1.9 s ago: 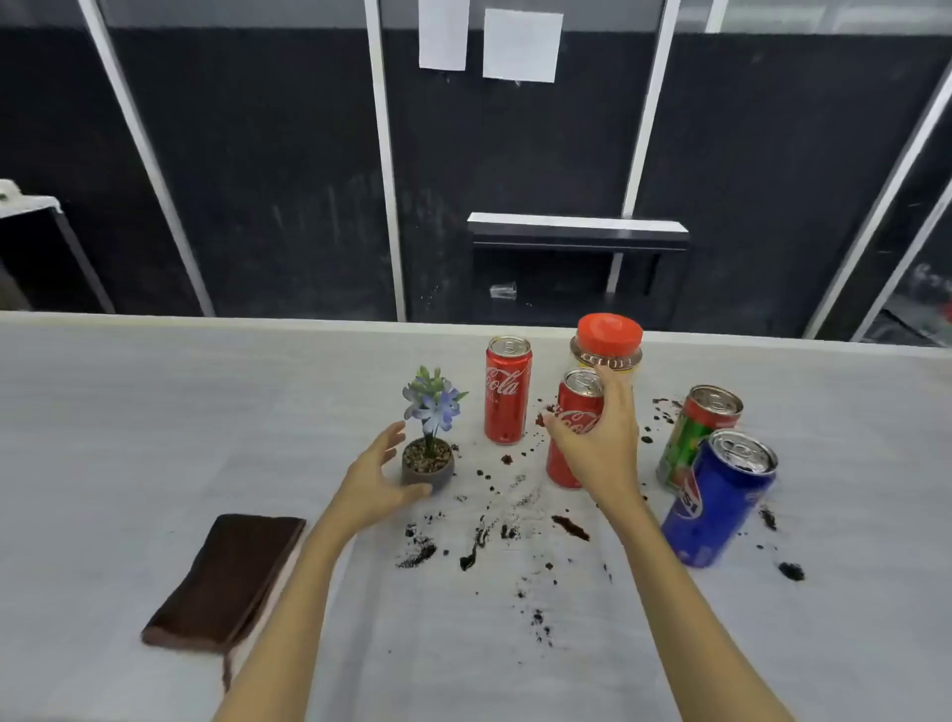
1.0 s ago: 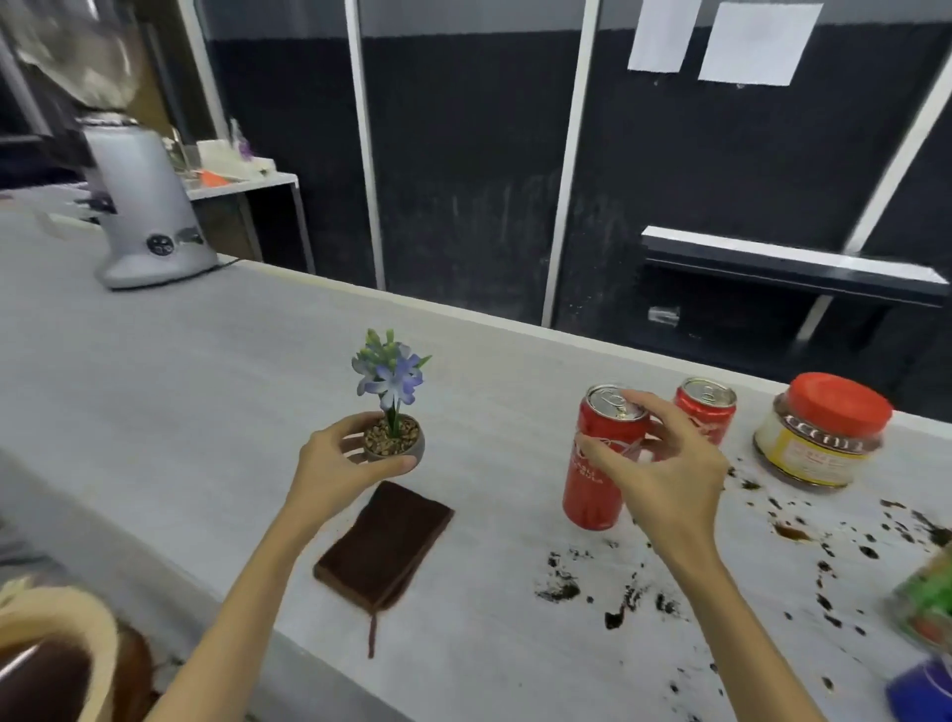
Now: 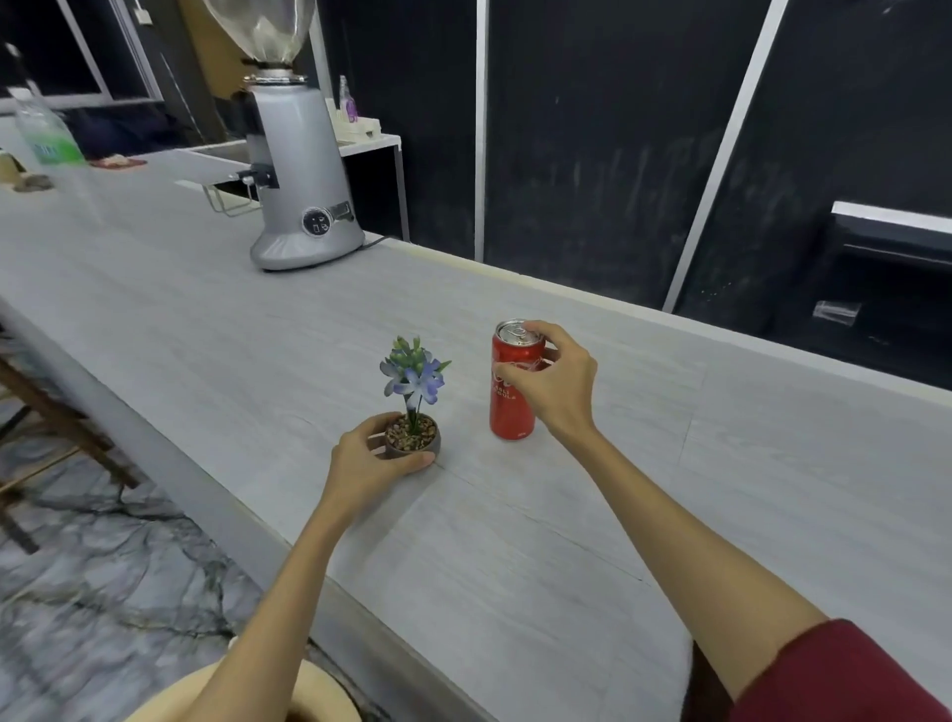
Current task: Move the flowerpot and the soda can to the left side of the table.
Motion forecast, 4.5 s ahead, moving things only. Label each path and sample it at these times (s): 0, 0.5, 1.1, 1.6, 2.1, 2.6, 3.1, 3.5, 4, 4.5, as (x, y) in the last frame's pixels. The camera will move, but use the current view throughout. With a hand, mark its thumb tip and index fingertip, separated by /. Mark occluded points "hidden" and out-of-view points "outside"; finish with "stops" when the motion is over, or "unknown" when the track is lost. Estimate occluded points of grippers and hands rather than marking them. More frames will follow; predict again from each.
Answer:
red Coca-Cola can: outside outside outside outside (596, 476) (412, 479) (377, 472) stops
blue Pepsi can: outside outside outside outside (923, 514) (566, 417) (541, 435) stops
left hand: (432, 457)/(404, 417) (533, 458)/(515, 408) outside outside (695, 517)/(620, 430) (457, 500)/(394, 438) (575, 461)/(529, 378) outside outside outside
right hand: (497, 363)/(524, 324) (634, 435)/(671, 389) unknown

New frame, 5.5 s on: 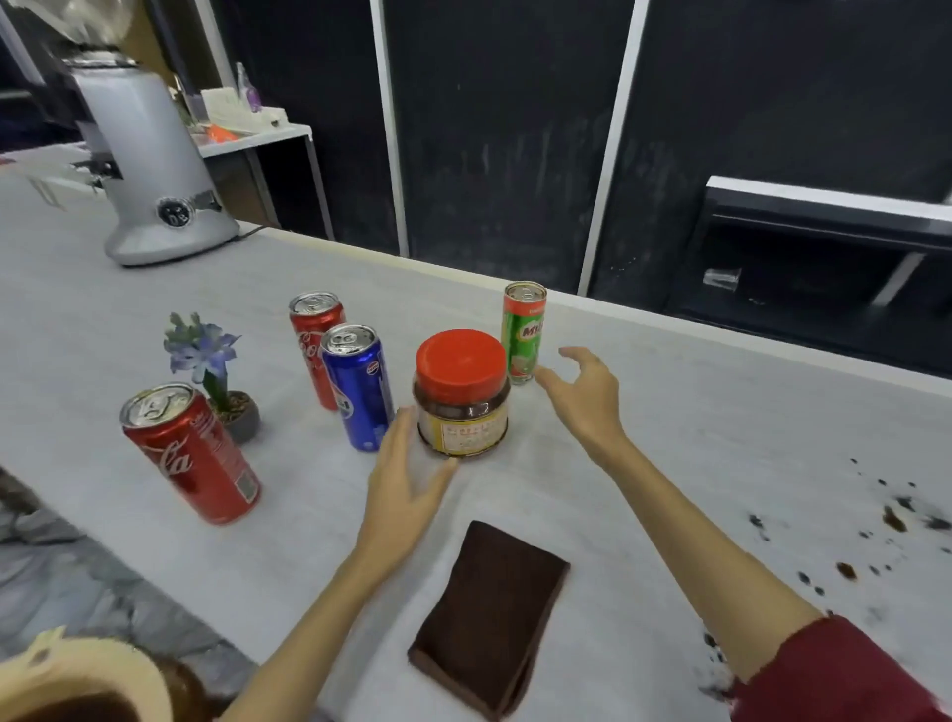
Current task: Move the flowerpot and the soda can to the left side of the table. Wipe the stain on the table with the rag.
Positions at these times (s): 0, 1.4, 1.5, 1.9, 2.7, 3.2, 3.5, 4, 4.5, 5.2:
dark brown rag: (491, 616) outside outside (873, 671) (823, 599) (724, 558) (748, 718) outside outside outside
left hand: (458, 457)/(410, 394) (622, 572)/(631, 517) (624, 561)/(634, 510) (658, 508)/(656, 465) (663, 507)/(664, 465) (634, 512)/(641, 472) (602, 577)/(609, 523) (609, 597)/(624, 538) (658, 663)/(662, 593) (641, 668)/(633, 596)
right hand: (534, 366)/(561, 344) outside outside (862, 659)/(863, 582) (832, 592)/(800, 530) (728, 541)/(714, 495) (728, 703)/(739, 616) outside/(877, 702) outside outside

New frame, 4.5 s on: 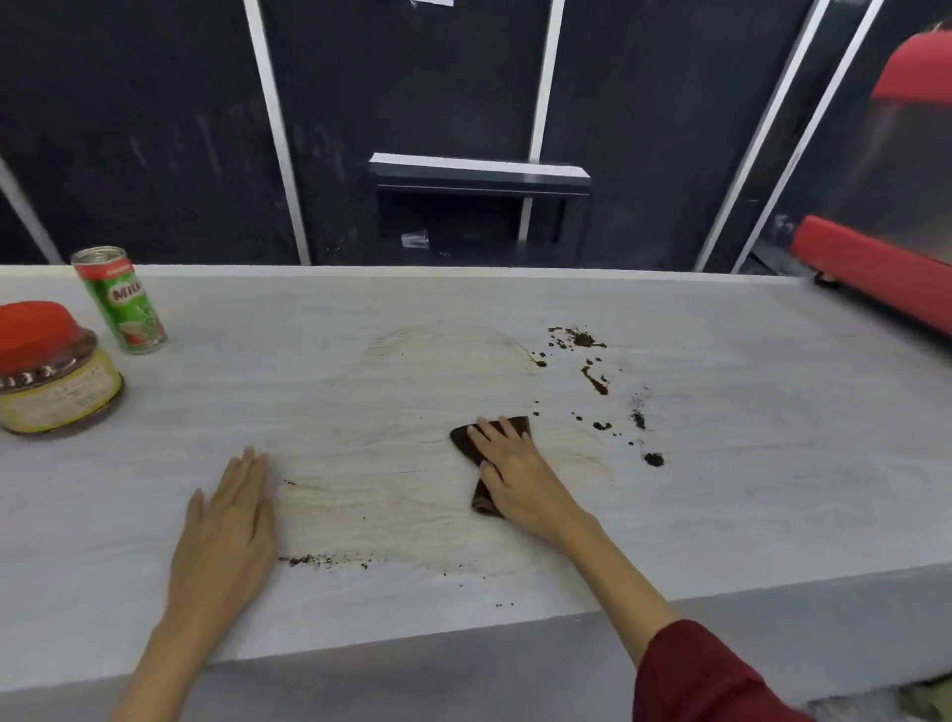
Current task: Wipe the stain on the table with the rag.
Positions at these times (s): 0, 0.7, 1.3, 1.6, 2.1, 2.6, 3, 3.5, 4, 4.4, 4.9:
dark brown rag: (492, 462) (556, 476) (556, 426) (627, 376) (519, 373) (558, 391) (572, 482) (708, 457) (632, 478) (663, 432) (544, 498)
left hand: (258, 496)/(261, 450) (245, 506)/(241, 464) (241, 511)/(238, 466) (247, 507)/(246, 463) (243, 504)/(247, 459) (249, 502)/(249, 461) (241, 507)/(241, 466) (248, 508)/(248, 467) (248, 508)/(246, 468) (257, 501)/(249, 461) (251, 501)/(246, 460)
right hand: (487, 457)/(475, 419) (549, 471)/(530, 433) (552, 421)/(539, 391) (619, 372)/(621, 355) (514, 372)/(495, 350) (554, 386)/(535, 362) (570, 476)/(544, 439) (702, 456)/(696, 431) (636, 471)/(613, 439) (660, 424)/(645, 398) (547, 493)/(517, 456)

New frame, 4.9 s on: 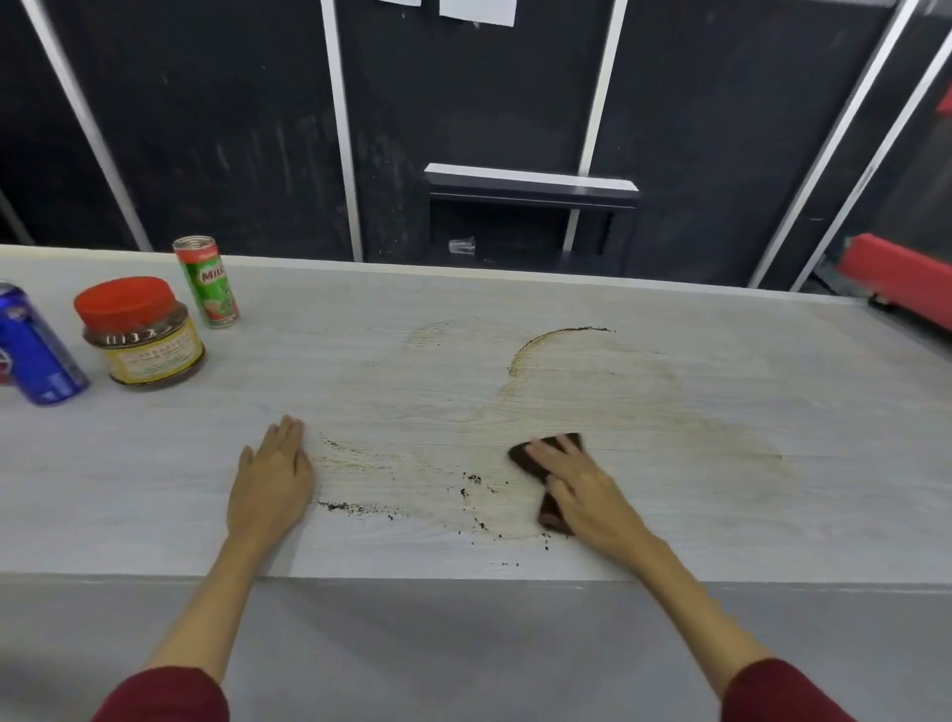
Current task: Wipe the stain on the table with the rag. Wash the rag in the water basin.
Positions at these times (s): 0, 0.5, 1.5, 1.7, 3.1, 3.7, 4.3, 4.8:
dark brown rag: (550, 478) (442, 425) (337, 458) (312, 452) outside outside outside outside
left hand: (296, 450)/(295, 417) (287, 451)/(295, 417) (206, 466)/(227, 431) (194, 463)/(206, 423) outside outside outside outside
right hand: (553, 473)/(530, 438) (442, 420)/(417, 398) (310, 453)/(339, 417) (266, 449)/(302, 410) outside outside outside outside

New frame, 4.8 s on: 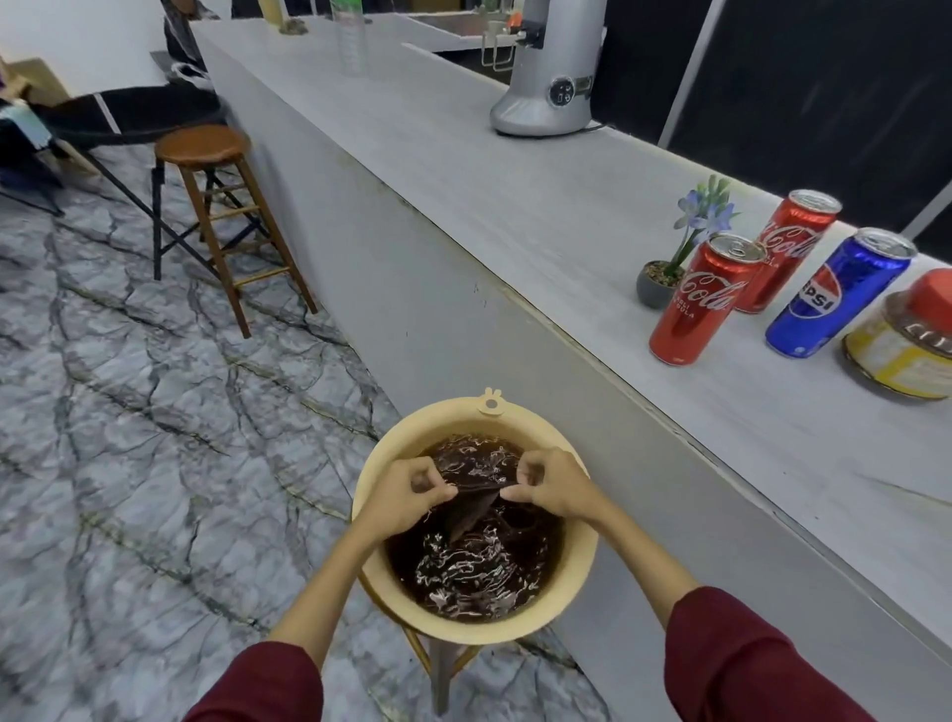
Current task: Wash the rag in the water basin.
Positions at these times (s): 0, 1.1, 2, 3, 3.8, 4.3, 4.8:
dark brown rag: (476, 503) (476, 471) (474, 495) (482, 481) (464, 482) (490, 478) (468, 487)
left hand: (455, 492)/(438, 496) (450, 473)/(452, 472) (429, 498)/(445, 481) (497, 467)/(483, 446) (472, 489)/(457, 465) (484, 473)/(469, 471) (438, 495)/(465, 443)
right hand: (501, 494)/(526, 488) (505, 478)/(509, 479) (503, 486)/(500, 487) (481, 436)/(468, 433) (468, 466)/(492, 477) (482, 490)/(498, 480) (492, 507)/(492, 494)

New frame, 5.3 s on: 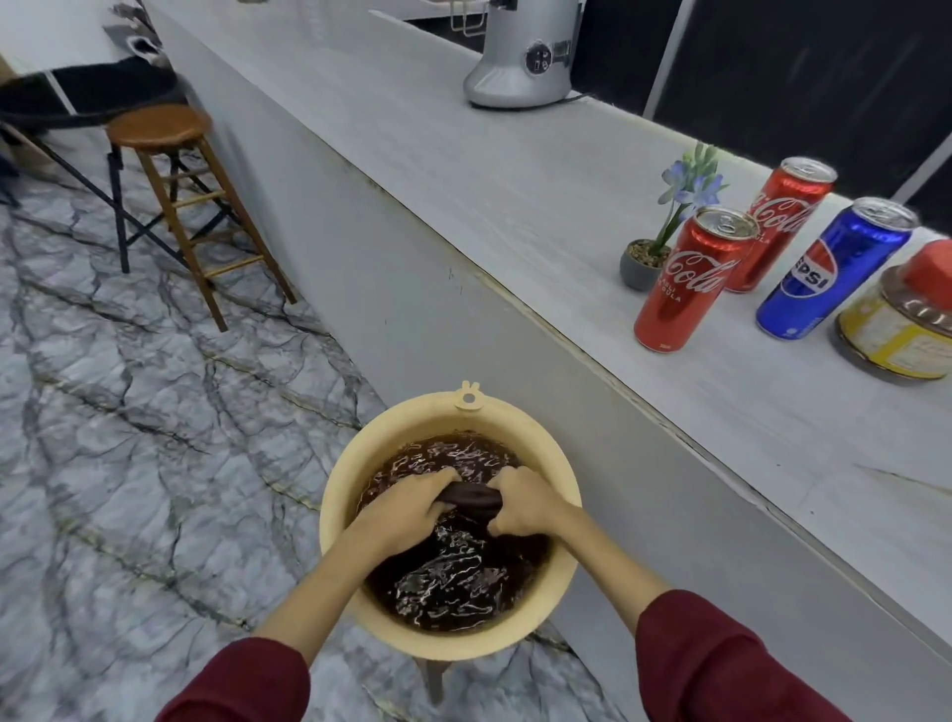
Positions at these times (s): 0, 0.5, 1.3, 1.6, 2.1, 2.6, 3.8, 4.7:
dark brown rag: (469, 499) (463, 497) (461, 477) (457, 468) (465, 471) (460, 470) (462, 476) (471, 476)
left hand: (452, 497)/(460, 492) (447, 508)/(449, 509) (461, 486)/(432, 492) (435, 484)/(442, 459) (439, 478)/(449, 462) (455, 478)/(433, 482) (452, 494)/(440, 486) (437, 489)/(450, 464)
right hand: (487, 533)/(494, 514) (474, 529)/(481, 507) (492, 473)/(495, 476) (467, 500)/(474, 487) (473, 506)/(461, 493) (479, 477)/(488, 477) (471, 485)/(491, 488) (486, 477)/(488, 469)

